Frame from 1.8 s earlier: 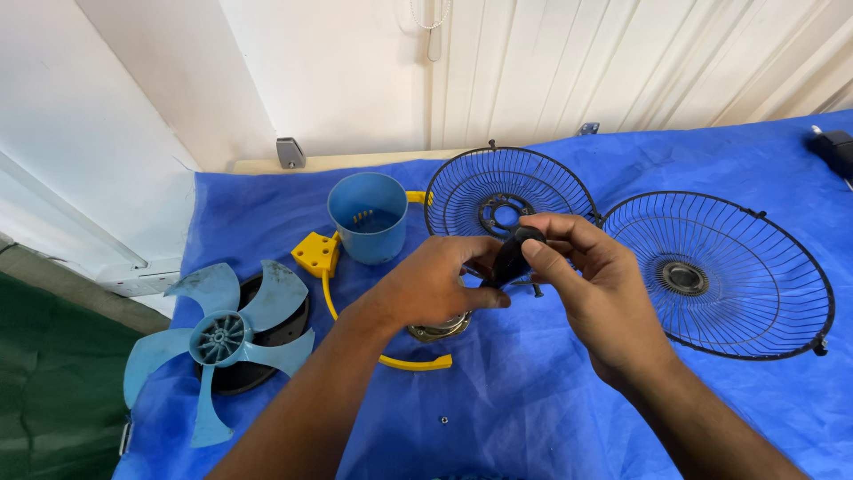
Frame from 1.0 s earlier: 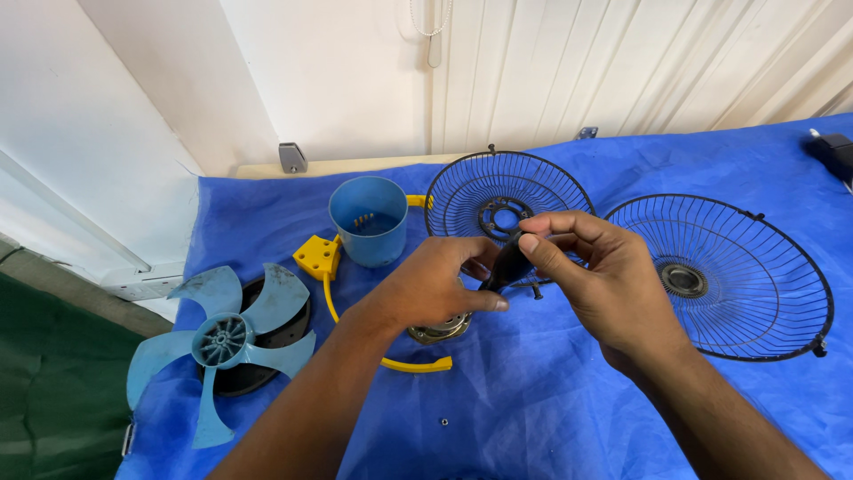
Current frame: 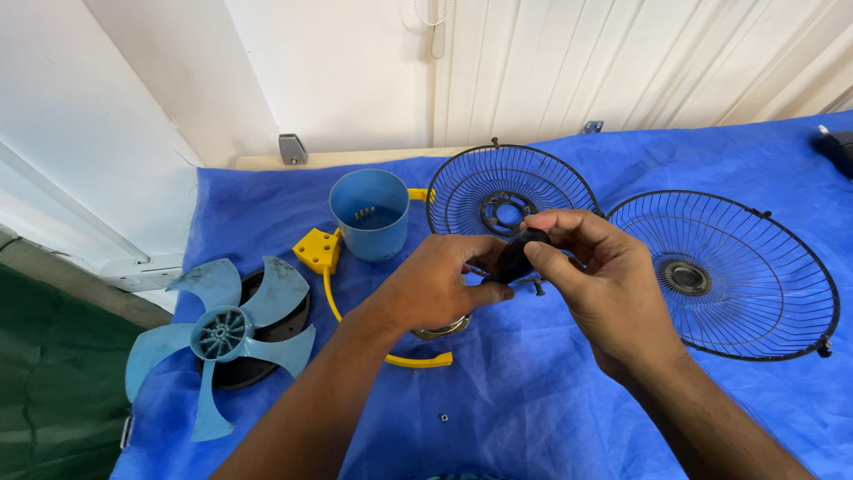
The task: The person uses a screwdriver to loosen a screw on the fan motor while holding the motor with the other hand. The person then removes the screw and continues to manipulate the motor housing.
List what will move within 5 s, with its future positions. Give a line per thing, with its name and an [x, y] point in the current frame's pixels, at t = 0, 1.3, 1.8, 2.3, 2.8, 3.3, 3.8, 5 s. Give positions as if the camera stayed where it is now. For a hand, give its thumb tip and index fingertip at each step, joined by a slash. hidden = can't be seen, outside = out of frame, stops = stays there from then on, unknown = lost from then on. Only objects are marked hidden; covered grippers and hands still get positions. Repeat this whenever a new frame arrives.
left hand: [511, 301]/[518, 264] [516, 301]/[516, 253] [513, 304]/[506, 270] [525, 307]/[493, 272] [507, 296]/[519, 252] [512, 299]/[500, 270] [510, 300]/[516, 261] [506, 302]/[508, 266]
right hand: [533, 252]/[527, 228] [525, 253]/[524, 231] [532, 251]/[523, 219] [524, 248]/[525, 237] [536, 247]/[520, 222] [516, 248]/[528, 226] [523, 246]/[515, 227] [523, 246]/[510, 217]

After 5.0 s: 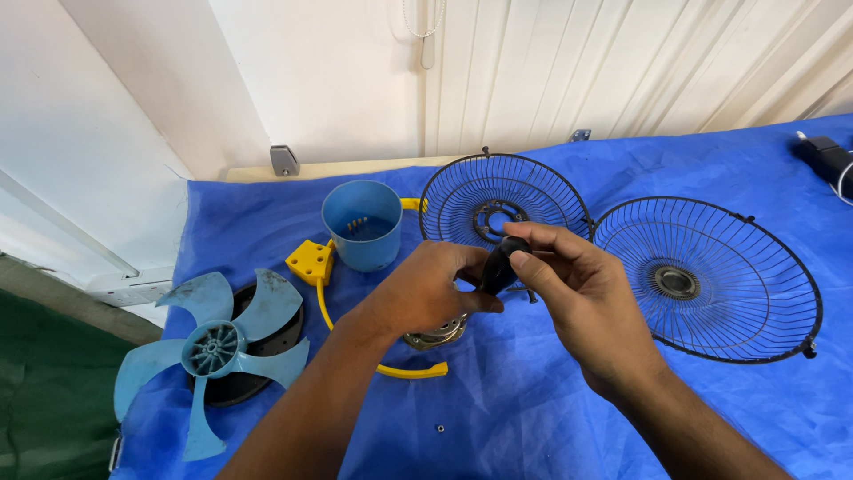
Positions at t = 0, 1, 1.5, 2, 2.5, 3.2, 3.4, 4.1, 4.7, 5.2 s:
right hand: [516, 259]/[503, 230] [514, 262]/[513, 226] [521, 260]/[513, 241] [526, 258]/[519, 224] [515, 261]/[516, 241] [515, 262]/[519, 242] [518, 260]/[514, 240] [516, 258]/[518, 243] [525, 260]/[521, 224] [521, 261]/[519, 241]

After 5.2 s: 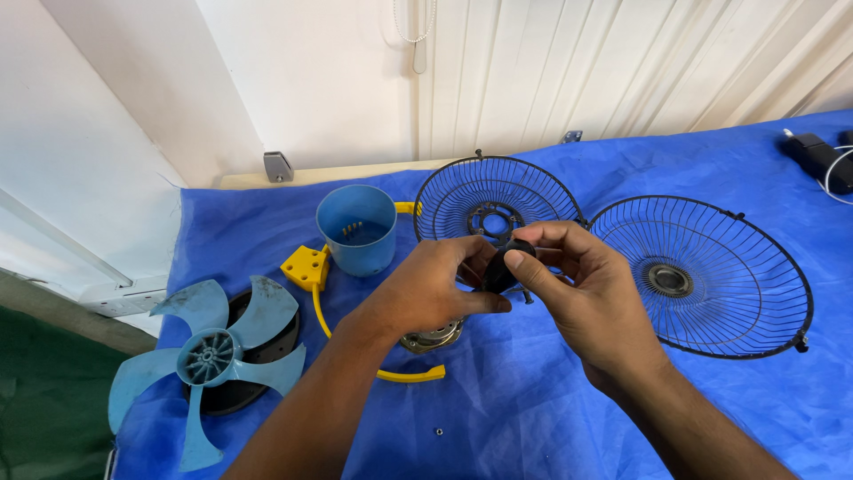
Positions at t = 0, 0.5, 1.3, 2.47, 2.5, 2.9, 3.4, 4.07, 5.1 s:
left hand: [507, 314]/[495, 280] [497, 310]/[499, 280] [500, 312]/[509, 271] [505, 315]/[500, 280] [506, 316]/[500, 280] [505, 315]/[511, 271] [507, 314]/[499, 282] [502, 312]/[510, 281] [504, 313]/[507, 283]

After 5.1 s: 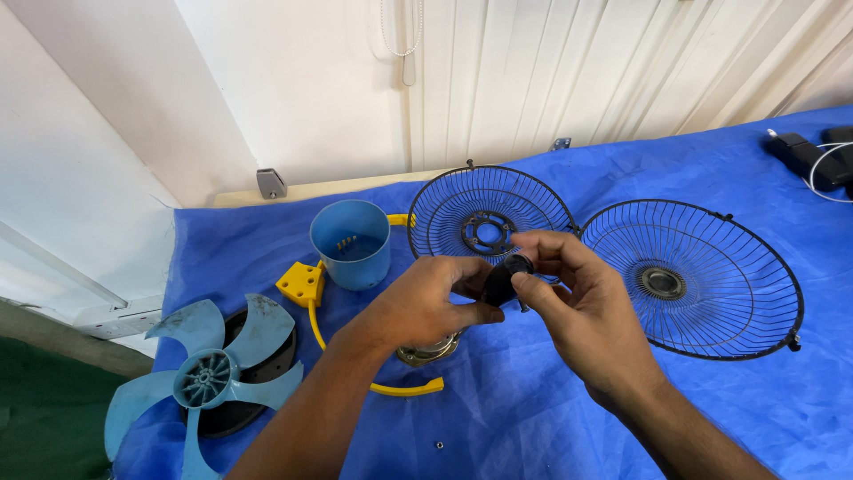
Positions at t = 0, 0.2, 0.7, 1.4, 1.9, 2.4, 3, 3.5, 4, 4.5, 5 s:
right hand: [517, 283]/[514, 248] [512, 277]/[517, 261] [516, 279]/[512, 253] [515, 284]/[512, 259] [515, 278]/[521, 263] [519, 280]/[514, 252] [524, 278]/[519, 255] [522, 276]/[520, 256] [526, 276]/[524, 242] [522, 279]/[515, 251] [527, 275]/[521, 255]

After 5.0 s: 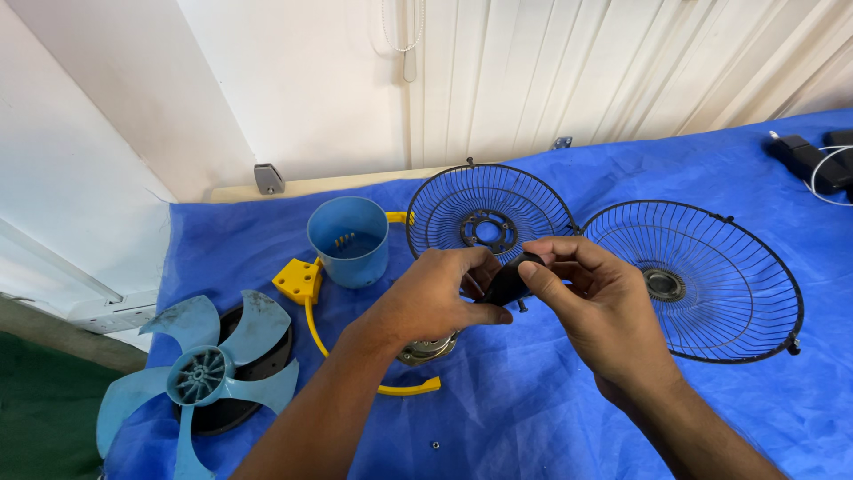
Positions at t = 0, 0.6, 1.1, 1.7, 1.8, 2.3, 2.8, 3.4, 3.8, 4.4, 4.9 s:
left hand: [506, 326]/[496, 286] [498, 321]/[504, 290] [500, 330]/[512, 271] [502, 323]/[496, 295] [504, 324]/[497, 294] [493, 327]/[496, 300] [501, 320]/[497, 290] [491, 320]/[489, 295] [497, 327]/[493, 286] [498, 324]/[490, 296] [498, 324]/[501, 294]

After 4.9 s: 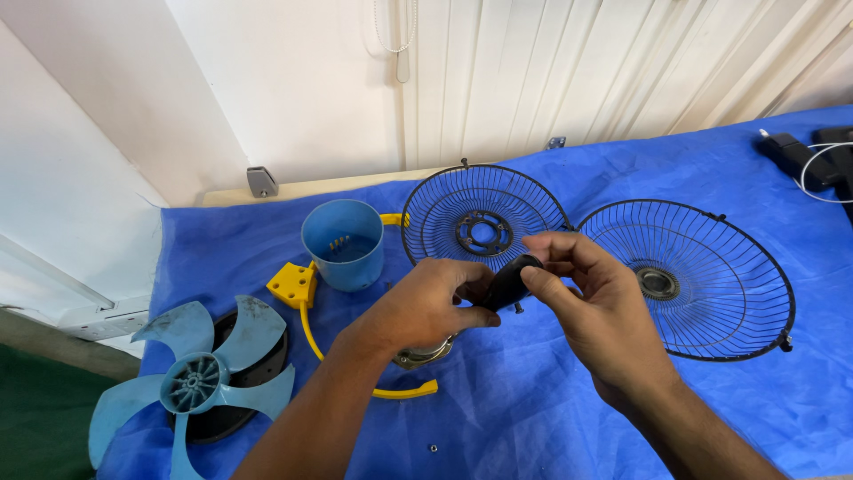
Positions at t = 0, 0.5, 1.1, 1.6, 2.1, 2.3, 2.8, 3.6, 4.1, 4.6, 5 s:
left hand: [495, 326]/[497, 296] [499, 327]/[504, 280] [500, 328]/[491, 299] [495, 325]/[497, 300] [497, 328]/[490, 294] [491, 326]/[496, 301] [497, 328]/[491, 300] [492, 332]/[490, 297] [496, 326]/[489, 296] [487, 328]/[494, 303] [496, 331]/[492, 304]
right hand: [530, 276]/[525, 249] [529, 277]/[524, 255] [522, 275]/[523, 259] [526, 280]/[516, 256] [523, 277]/[522, 257] [522, 280]/[517, 255] [522, 276]/[523, 261] [525, 287]/[515, 262] [526, 283]/[528, 265] [538, 289]/[524, 255] [518, 296]/[518, 260]

